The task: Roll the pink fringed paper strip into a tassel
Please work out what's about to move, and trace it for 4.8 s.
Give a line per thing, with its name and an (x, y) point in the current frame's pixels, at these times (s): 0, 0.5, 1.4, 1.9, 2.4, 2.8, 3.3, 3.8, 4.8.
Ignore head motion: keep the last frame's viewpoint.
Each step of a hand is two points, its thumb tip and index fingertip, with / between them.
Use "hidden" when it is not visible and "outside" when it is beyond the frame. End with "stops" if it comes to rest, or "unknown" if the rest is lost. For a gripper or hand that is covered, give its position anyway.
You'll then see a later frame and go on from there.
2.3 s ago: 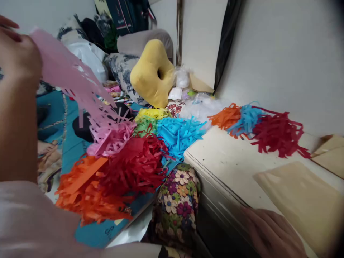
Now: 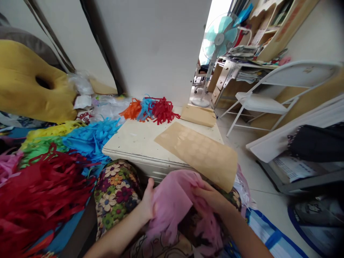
pink fringed paper strip: (179, 192) (187, 174) (189, 142) (179, 147) (175, 145) (173, 139) (174, 140) (180, 144) (179, 144)
left hand: (153, 181)/(183, 194) (159, 177)/(159, 176) (179, 165)/(182, 149) (172, 164)/(173, 161) (165, 155)/(167, 156) (167, 151)/(166, 154) (168, 148)/(167, 151) (173, 136)/(170, 140) (165, 136)/(167, 141)
right hand: (190, 190)/(188, 191) (218, 191)/(216, 185) (197, 164)/(202, 144) (191, 167)/(181, 162) (182, 161)/(181, 160) (170, 154)/(172, 154) (173, 149)/(175, 150) (191, 147)/(192, 147) (189, 141)/(196, 147)

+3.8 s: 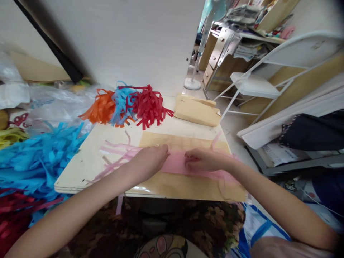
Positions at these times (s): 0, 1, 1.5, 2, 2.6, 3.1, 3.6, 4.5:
pink fringed paper strip: (176, 163) (176, 158) (175, 158) (177, 156) (178, 156) (182, 154) (178, 158) (175, 177)
left hand: (167, 153)/(163, 157) (155, 149)/(158, 154) (153, 150)/(157, 155) (166, 146)/(166, 151) (167, 146)/(166, 149) (191, 177)/(191, 160) (171, 183)/(170, 160) (169, 196)/(168, 193)
right hand: (191, 164)/(193, 166) (188, 151)/(197, 160) (185, 150)/(196, 159) unknown

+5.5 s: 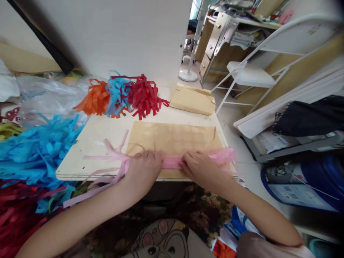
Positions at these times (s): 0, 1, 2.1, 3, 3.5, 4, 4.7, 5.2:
pink fringed paper strip: (171, 162) (175, 161) (171, 160) (179, 161) (175, 159) (174, 170) stops
left hand: (154, 160)/(154, 164) (157, 156)/(154, 162) (157, 156)/(158, 157) (171, 167)/(174, 156) (169, 177)/(165, 159) (165, 178)/(168, 175) (156, 168)/(154, 172) (157, 164)/(152, 169)
right hand: (181, 162)/(186, 166) (189, 160)/(195, 163) (164, 177)/(168, 158) (175, 176)/(186, 156) (174, 178)/(186, 155) (179, 174)/(180, 165) (192, 168)/(195, 172) (192, 166)/(200, 169)

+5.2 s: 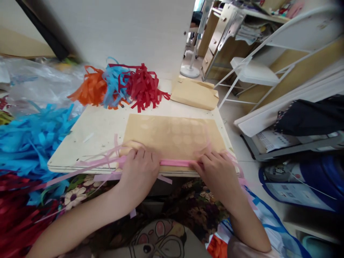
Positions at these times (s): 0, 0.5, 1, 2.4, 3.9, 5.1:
pink fringed paper strip: (175, 163) (180, 162) (169, 161) (172, 167) (173, 165) (168, 161)
left hand: (156, 158)/(150, 163) (159, 160)/(161, 163) (153, 174)/(163, 163) (166, 168)/(163, 173) (157, 161)/(148, 163) (154, 176)/(157, 170)
right hand: (192, 161)/(201, 164) (194, 159)/(198, 161) (181, 175)/(169, 158) (178, 168)/(178, 171) (197, 165)/(197, 167) (181, 173)/(168, 157)

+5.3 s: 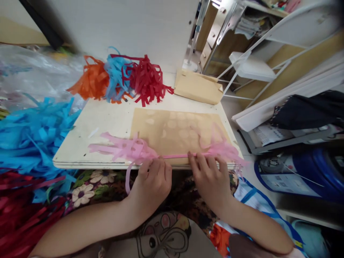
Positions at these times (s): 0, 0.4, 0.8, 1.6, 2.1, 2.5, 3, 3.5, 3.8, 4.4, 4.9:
pink fringed paper strip: (178, 156) (182, 158) (190, 164) (192, 156) (207, 228) outside outside outside outside outside outside
left hand: (164, 167)/(166, 162) (160, 162)/(164, 167) (170, 165)/(172, 167) (173, 155)/(172, 151) (158, 243)/(176, 231) outside unknown
right hand: (197, 166)/(189, 152) (202, 164)/(195, 157) (209, 163)/(205, 162) (215, 156)/(208, 152) (235, 219)/(230, 215) (222, 245)/(218, 248) outside outside/(205, 249) outside/(198, 247) (201, 253)/(196, 243) (207, 245)/(207, 238)

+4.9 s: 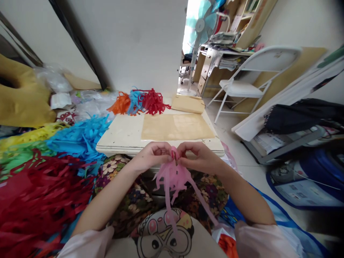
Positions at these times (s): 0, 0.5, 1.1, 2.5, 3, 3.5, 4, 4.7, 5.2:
pink fringed paper strip: (174, 172) (176, 180) (173, 174) (150, 181) (157, 175) (162, 170) (160, 171) (167, 173) (167, 171)
left hand: (174, 159)/(173, 156) (176, 165)/(174, 161) (173, 157)/(175, 155) (121, 139)/(118, 127) unknown
right hand: (177, 160)/(178, 160) (177, 167)/(178, 162) (173, 156)/(176, 158) (150, 165)/(151, 169) unknown

